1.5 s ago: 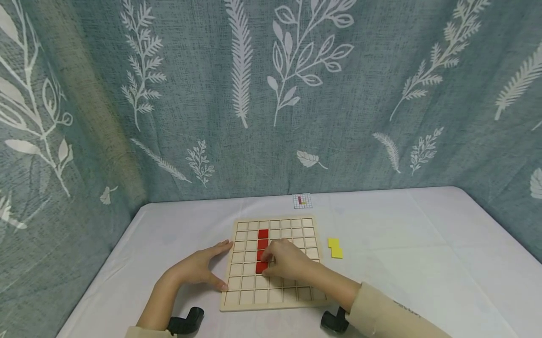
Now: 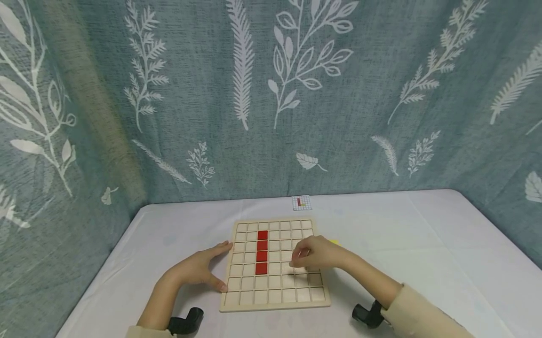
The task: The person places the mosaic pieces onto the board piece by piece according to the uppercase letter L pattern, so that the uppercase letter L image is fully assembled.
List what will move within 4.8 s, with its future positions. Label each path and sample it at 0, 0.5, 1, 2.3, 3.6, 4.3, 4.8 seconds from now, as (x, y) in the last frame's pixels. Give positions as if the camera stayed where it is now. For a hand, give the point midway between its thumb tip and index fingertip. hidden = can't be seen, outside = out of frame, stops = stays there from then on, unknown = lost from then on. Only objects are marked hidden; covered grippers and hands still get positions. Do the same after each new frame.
yellow square tile: (336, 254) (336, 254) (336, 254) (337, 254) (330, 257) (296, 263) (278, 267)
right hand: (282, 261) (305, 251) (316, 247) (323, 255) (317, 255) (283, 262) (268, 264)

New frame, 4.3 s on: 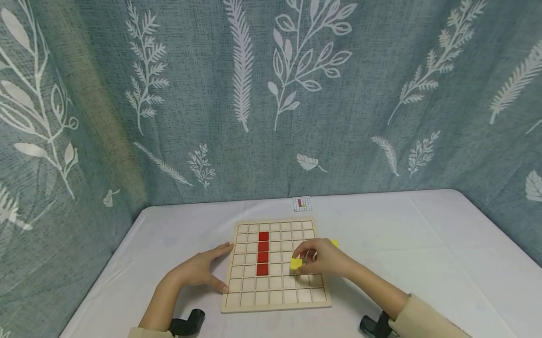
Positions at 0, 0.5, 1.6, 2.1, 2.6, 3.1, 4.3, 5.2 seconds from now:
yellow square tile: (296, 264) (278, 267) stops
right hand: (284, 263) (268, 265) (263, 265) (275, 263) (295, 254) (309, 238) (315, 240) (318, 245)

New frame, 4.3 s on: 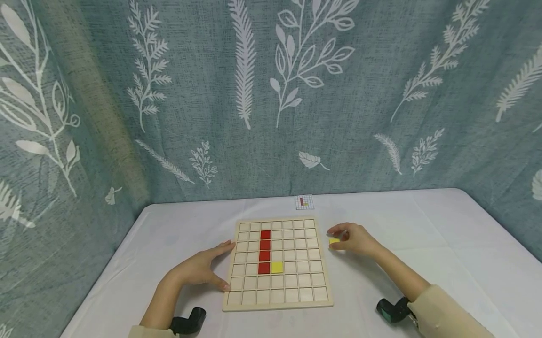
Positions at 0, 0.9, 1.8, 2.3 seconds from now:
yellow square tile: (335, 241) (337, 244) (334, 246) (323, 254)
right hand: (317, 238) (320, 243) (322, 245) (311, 253)

